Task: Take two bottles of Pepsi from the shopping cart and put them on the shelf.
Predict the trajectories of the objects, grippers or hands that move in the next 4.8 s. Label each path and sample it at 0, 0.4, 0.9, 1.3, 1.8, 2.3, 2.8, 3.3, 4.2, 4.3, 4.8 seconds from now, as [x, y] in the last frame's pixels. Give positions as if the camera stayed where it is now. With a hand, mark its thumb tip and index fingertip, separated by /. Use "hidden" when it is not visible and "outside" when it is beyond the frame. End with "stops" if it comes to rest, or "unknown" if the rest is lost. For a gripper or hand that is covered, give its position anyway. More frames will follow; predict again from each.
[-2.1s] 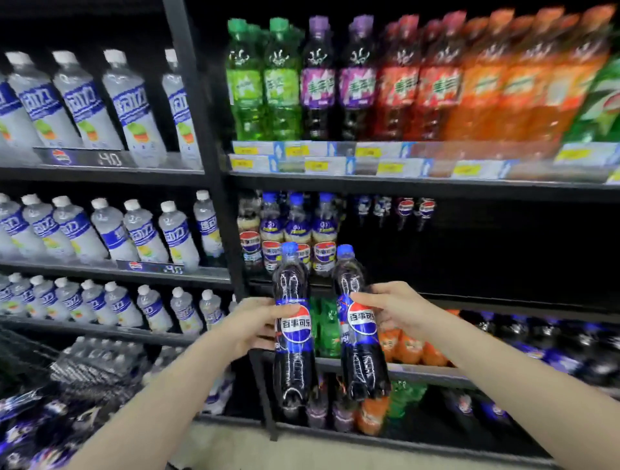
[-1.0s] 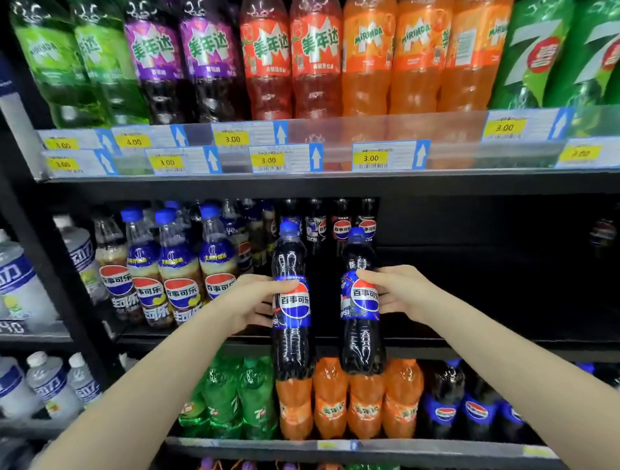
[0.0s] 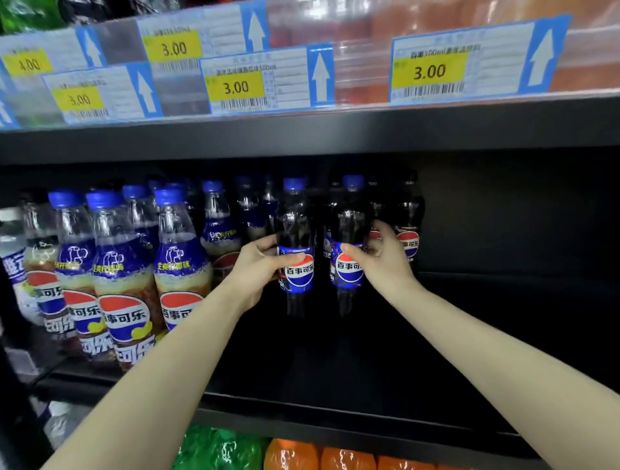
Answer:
blue-capped Pepsi bottle: [296, 254] [298, 253] [298, 253] [295, 245] [293, 240] [286, 244] [286, 244] [286, 244] hidden hidden hidden
blue-capped Pepsi bottle: [349, 252] [343, 252] [345, 252] [332, 243] [327, 239] [320, 241] [320, 241] [320, 241] hidden hidden hidden
left hand: [304, 261]/[302, 241] [302, 259]/[302, 242] [311, 310]/[275, 290] [303, 293]/[281, 277] [297, 286]/[283, 274] [299, 290]/[282, 275] [142, 280]/[145, 263] unknown
right hand: [341, 247]/[358, 223] [335, 248]/[358, 221] [337, 304]/[361, 281] [327, 291]/[346, 273] [322, 284]/[343, 267] [325, 275]/[333, 267] [230, 250]/[245, 238] unknown

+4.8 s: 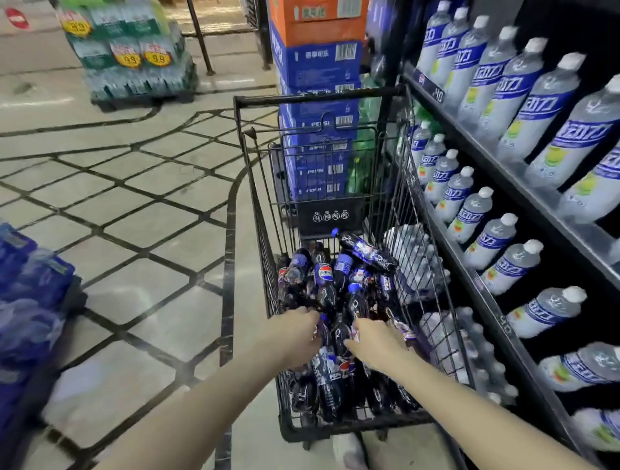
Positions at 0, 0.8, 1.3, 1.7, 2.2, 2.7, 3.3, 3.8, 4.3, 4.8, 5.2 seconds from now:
black-capped Pepsi bottle: [328, 373] [323, 357] [322, 347] [321, 292] [331, 301] [324, 296] [340, 280] [414, 315] outside hidden hidden
blue-capped Pepsi bottle: [359, 310] [359, 310] [359, 310] [359, 310] [363, 335] [364, 345] [380, 296] [474, 335] outside hidden hidden
left hand: [320, 333]/[313, 321] [319, 360]/[313, 361] [329, 336]/[311, 340] [350, 295]/[314, 301] [341, 290]/[318, 292] [330, 290]/[318, 297] [352, 272]/[333, 273] [429, 310]/[412, 282] outside unknown
right hand: [342, 335]/[353, 333] [322, 385]/[331, 376] [320, 370]/[325, 361] [318, 324]/[338, 310] [354, 296]/[368, 299] [344, 316]/[354, 311] [369, 267]/[381, 259] [481, 285]/[493, 298] outside unknown

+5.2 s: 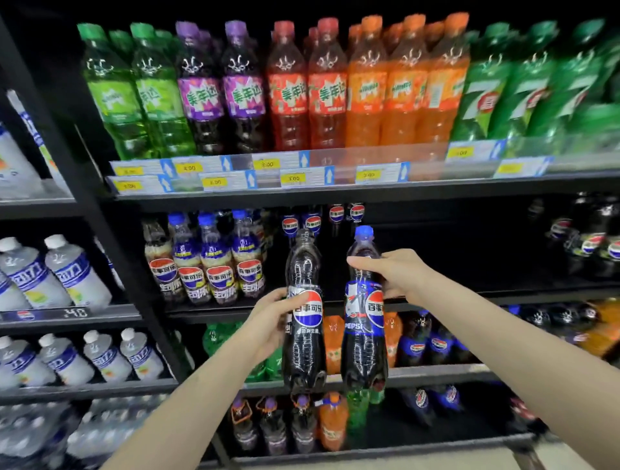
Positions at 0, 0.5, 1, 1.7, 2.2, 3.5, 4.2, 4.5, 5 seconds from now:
black-capped Pepsi bottle: [305, 312] [330, 280] [330, 261] [334, 232] [334, 231] [333, 217] [335, 222] stops
blue-capped Pepsi bottle: [365, 310] [384, 280] [375, 261] [360, 230] [359, 229] [356, 217] stops
left hand: [311, 300]/[311, 293] [333, 268]/[332, 266] [333, 252]/[333, 249] [338, 236]/[334, 223] [341, 239]/[335, 227] [334, 242]/[325, 240] [324, 250]/[315, 237] [300, 255]/[292, 241] [146, 306]/[139, 283]
right hand: [348, 262]/[359, 268] [372, 243]/[381, 248] [369, 231]/[378, 233] [346, 215]/[358, 211] [349, 226]/[366, 204] [350, 240]/[356, 229] [350, 248]/[354, 244] [323, 250]/[324, 245] [187, 261]/[181, 250]

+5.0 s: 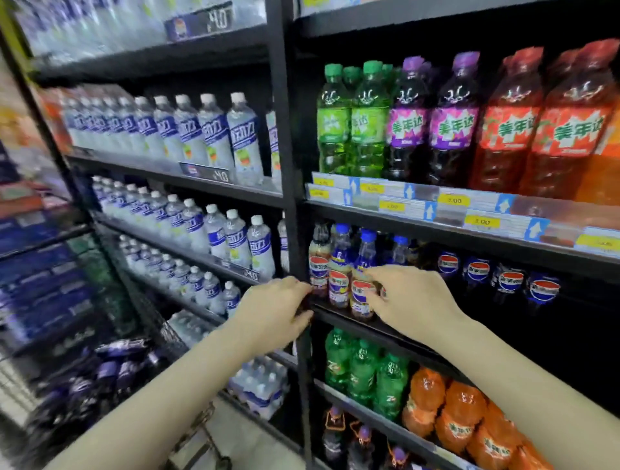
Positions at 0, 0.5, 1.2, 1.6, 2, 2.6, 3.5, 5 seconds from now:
black-capped Pepsi bottle: hidden hidden [80, 392] [80, 392] [80, 392] [82, 393] [62, 350] [62, 350]
blue-capped Pepsi bottle: [121, 348] [121, 348] [121, 348] [121, 348] [121, 348] [121, 348] [121, 348] [106, 332]
left hand: [309, 302]/[309, 279] [110, 312]/[109, 291] [1, 314]/outside [21, 335]/[21, 334] [40, 365]/[39, 366] [52, 376]/[49, 378] [68, 339]/[59, 342] [66, 342]/[56, 346]
right hand: [354, 278]/[348, 264] [162, 269]/[168, 264] [49, 284]/[54, 281] [65, 329]/[74, 327] [73, 382]/[85, 376] [72, 401]/[82, 399] [65, 351]/[70, 349] [96, 335]/[107, 333]

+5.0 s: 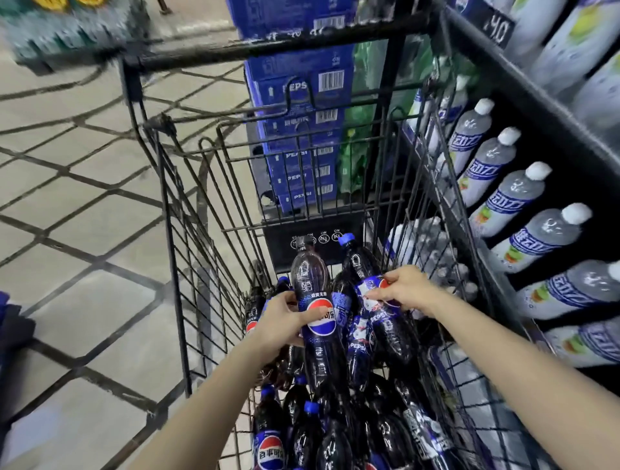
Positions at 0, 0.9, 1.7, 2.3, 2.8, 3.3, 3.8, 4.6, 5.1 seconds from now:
black-capped Pepsi bottle: [318, 315] outside hidden hidden hidden hidden hidden hidden hidden

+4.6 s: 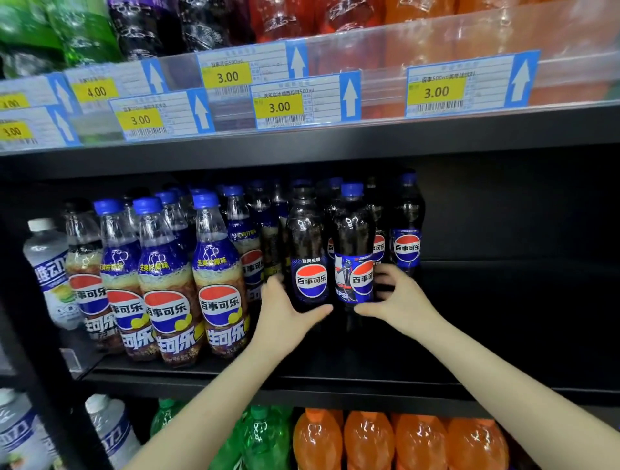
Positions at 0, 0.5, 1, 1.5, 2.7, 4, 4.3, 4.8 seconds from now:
black-capped Pepsi bottle: [309, 264] [300, 255] [294, 250] [294, 248] hidden hidden hidden hidden
blue-capped Pepsi bottle: [354, 262] [340, 256] [332, 249] [331, 248] hidden hidden hidden hidden
left hand: [328, 308]/[292, 279] [312, 303]/[286, 285] [302, 292]/[283, 276] [303, 290]/[284, 276] [51, 233]/[70, 223] unknown
right hand: [352, 312]/[366, 274] [337, 308]/[351, 282] [328, 295]/[345, 275] [324, 290]/[346, 270] [111, 202]/[137, 218] outside outside outside

